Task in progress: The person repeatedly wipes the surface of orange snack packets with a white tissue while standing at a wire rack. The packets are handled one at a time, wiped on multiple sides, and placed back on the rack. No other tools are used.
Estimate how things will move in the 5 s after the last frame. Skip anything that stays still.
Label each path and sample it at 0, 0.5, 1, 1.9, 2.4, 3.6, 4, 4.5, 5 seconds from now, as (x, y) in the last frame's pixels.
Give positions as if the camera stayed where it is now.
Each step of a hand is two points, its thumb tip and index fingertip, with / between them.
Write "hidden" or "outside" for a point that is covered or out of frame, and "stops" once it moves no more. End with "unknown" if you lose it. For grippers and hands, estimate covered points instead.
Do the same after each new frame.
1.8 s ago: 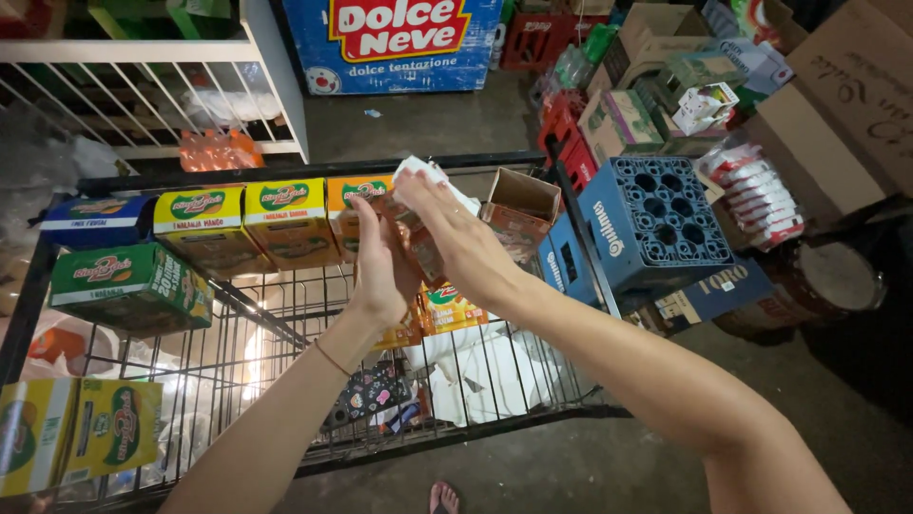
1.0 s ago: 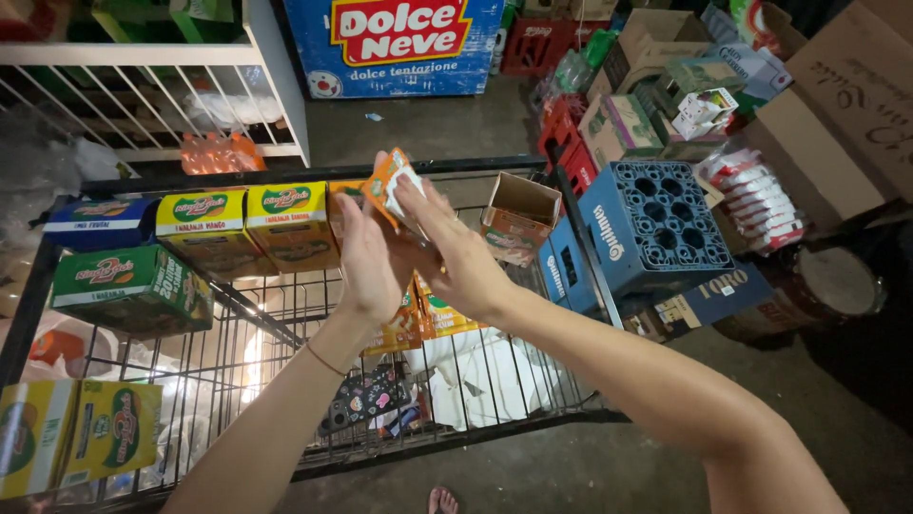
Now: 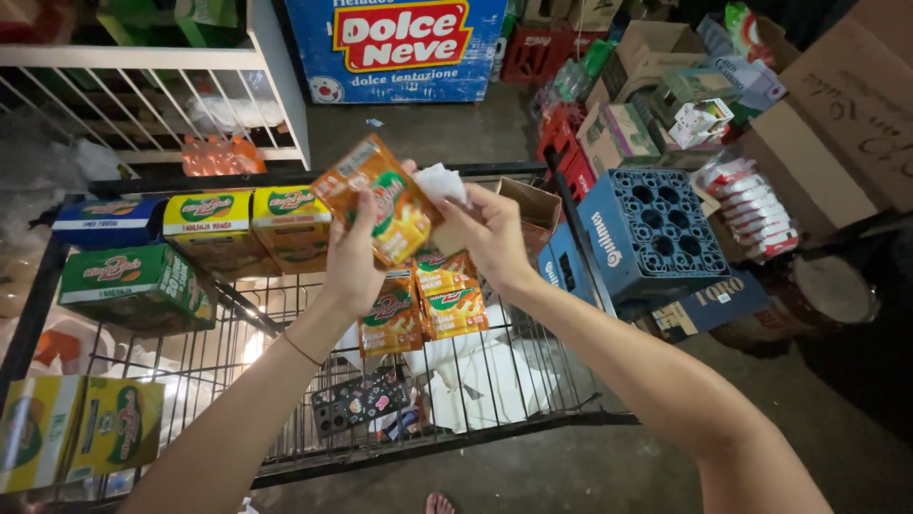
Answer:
white tissue: (442, 190) (388, 245) (396, 215) (398, 232) (402, 205) (421, 188) (454, 170) (425, 186) (400, 204)
orange snack packet: (377, 200) (348, 192) (353, 196) (400, 207) (386, 219) (416, 239) (420, 238) (419, 241) (453, 223)
left hand: (370, 188)/(386, 179) (320, 188)/(378, 164) (331, 192)/(385, 169) (339, 198)/(420, 189) (356, 200)/(408, 188) (412, 204)/(386, 207) (403, 211)/(377, 224) (425, 206)/(417, 217) (420, 227)/(421, 224)
right hand: (437, 206)/(437, 194) (413, 260)/(358, 251) (433, 243)/(385, 217) (411, 263)/(362, 242) (438, 242)/(388, 201) (459, 222)/(424, 187) (483, 187)/(471, 137) (440, 200)/(441, 198) (449, 212)/(472, 158)

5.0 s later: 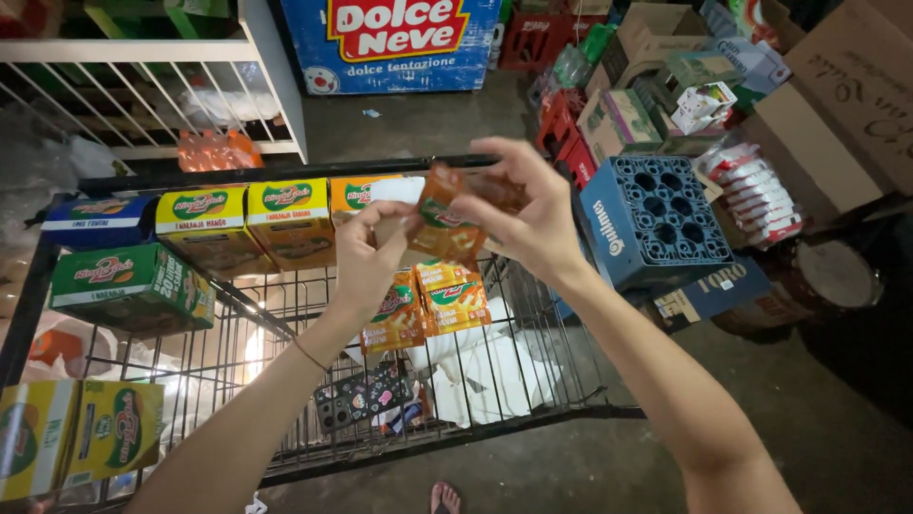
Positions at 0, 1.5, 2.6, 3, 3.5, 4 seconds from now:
white tissue: (398, 196) (410, 210) (428, 224) (449, 199) (473, 173) (499, 162)
orange snack packet: hidden (451, 263) (451, 263) (451, 263) (448, 260) (432, 209)
left hand: (420, 219)/(420, 216) (413, 216)/(428, 201) (407, 246)/(425, 248) (445, 265)/(451, 250) (440, 291)/(455, 248) (412, 235)/(412, 201)
right hand: (449, 203)/(472, 146) (510, 227)/(502, 213) (444, 220)/(463, 217) (472, 198)/(464, 200) (485, 179)/(469, 149) (519, 161)/(492, 134)

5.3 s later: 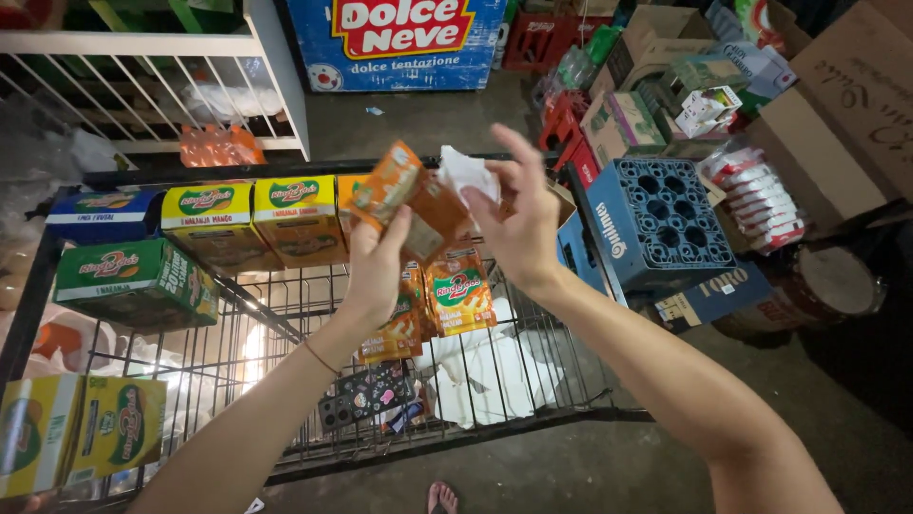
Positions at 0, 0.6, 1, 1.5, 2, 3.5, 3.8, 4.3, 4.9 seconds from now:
white tissue: (468, 176) (412, 207) (418, 219) (441, 171) (416, 217) (410, 183) (418, 181) (436, 169) (459, 154)
orange snack packet: (408, 203) (366, 187) (361, 183) (388, 192) (394, 185) (404, 197) (416, 191) (433, 210) (368, 186)
left hand: (409, 210)/(420, 204) (347, 190)/(378, 177) (342, 193)/(383, 178) (367, 197)/(392, 188) (329, 199)/(401, 187) (388, 195)/(429, 185) (387, 205)/(424, 158) (425, 213)/(422, 191) (355, 193)/(359, 185)
right hand: (471, 196)/(489, 134) (441, 233)/(404, 217) (427, 242)/(390, 236) (465, 200)/(436, 175) (411, 262)/(381, 226) (399, 263)/(413, 187) (427, 236)/(424, 181) (426, 218)/(446, 214) (473, 178)/(467, 155)

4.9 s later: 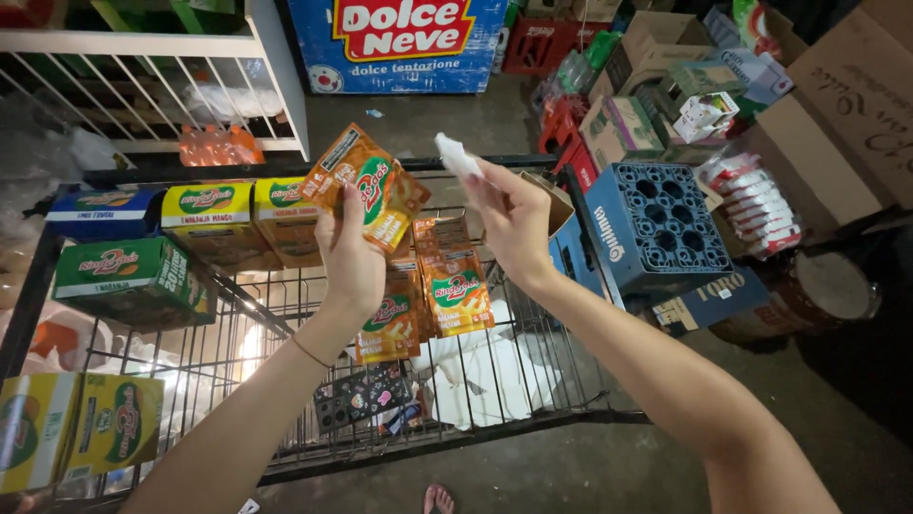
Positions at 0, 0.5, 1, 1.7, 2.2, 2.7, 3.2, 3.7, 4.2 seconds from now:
white tissue: (456, 157) (390, 246) (404, 227) (395, 233) (409, 215) (423, 190) (463, 157) (427, 188) (414, 201)
orange snack packet: (367, 188) (348, 181) (360, 181) (400, 194) (403, 196) (422, 237) (428, 235) (432, 239) (460, 211)
left hand: (353, 196)/(358, 188) (321, 197)/(340, 181) (331, 199)/(352, 176) (345, 218)/(402, 193) (347, 209)/(403, 183) (370, 195)/(425, 175) (413, 213)/(417, 201) (420, 221)/(433, 233) (439, 231)/(439, 226)
right hand: (471, 181)/(465, 158) (418, 265)/(364, 260) (418, 250)/(376, 236) (408, 257)/(370, 240) (412, 251)/(377, 229) (443, 225)/(404, 192) (487, 169)/(476, 131) (437, 210)/(441, 192) (464, 200)/(476, 170)

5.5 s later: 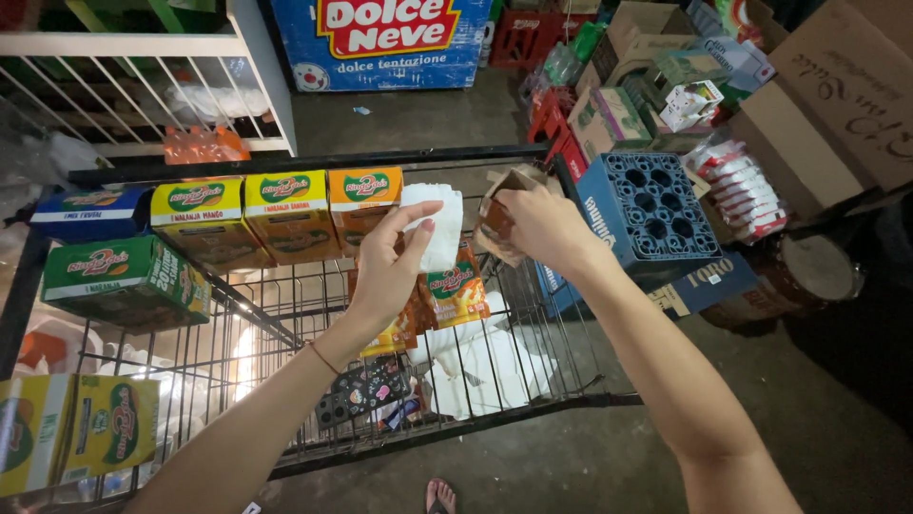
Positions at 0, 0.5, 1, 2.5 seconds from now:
white tissue: (432, 223) (432, 223) (429, 211) (464, 162)
small open orange cardboard box: (512, 213) (510, 203) (534, 195) (534, 195)
left hand: (432, 224)/(445, 204) (429, 225)/(442, 204) (413, 228)/(433, 196) (448, 298)/(454, 290)
right hand: (515, 221)/(502, 205) (515, 205)/(505, 194) (447, 203)/(464, 197) (473, 177)/(463, 154)

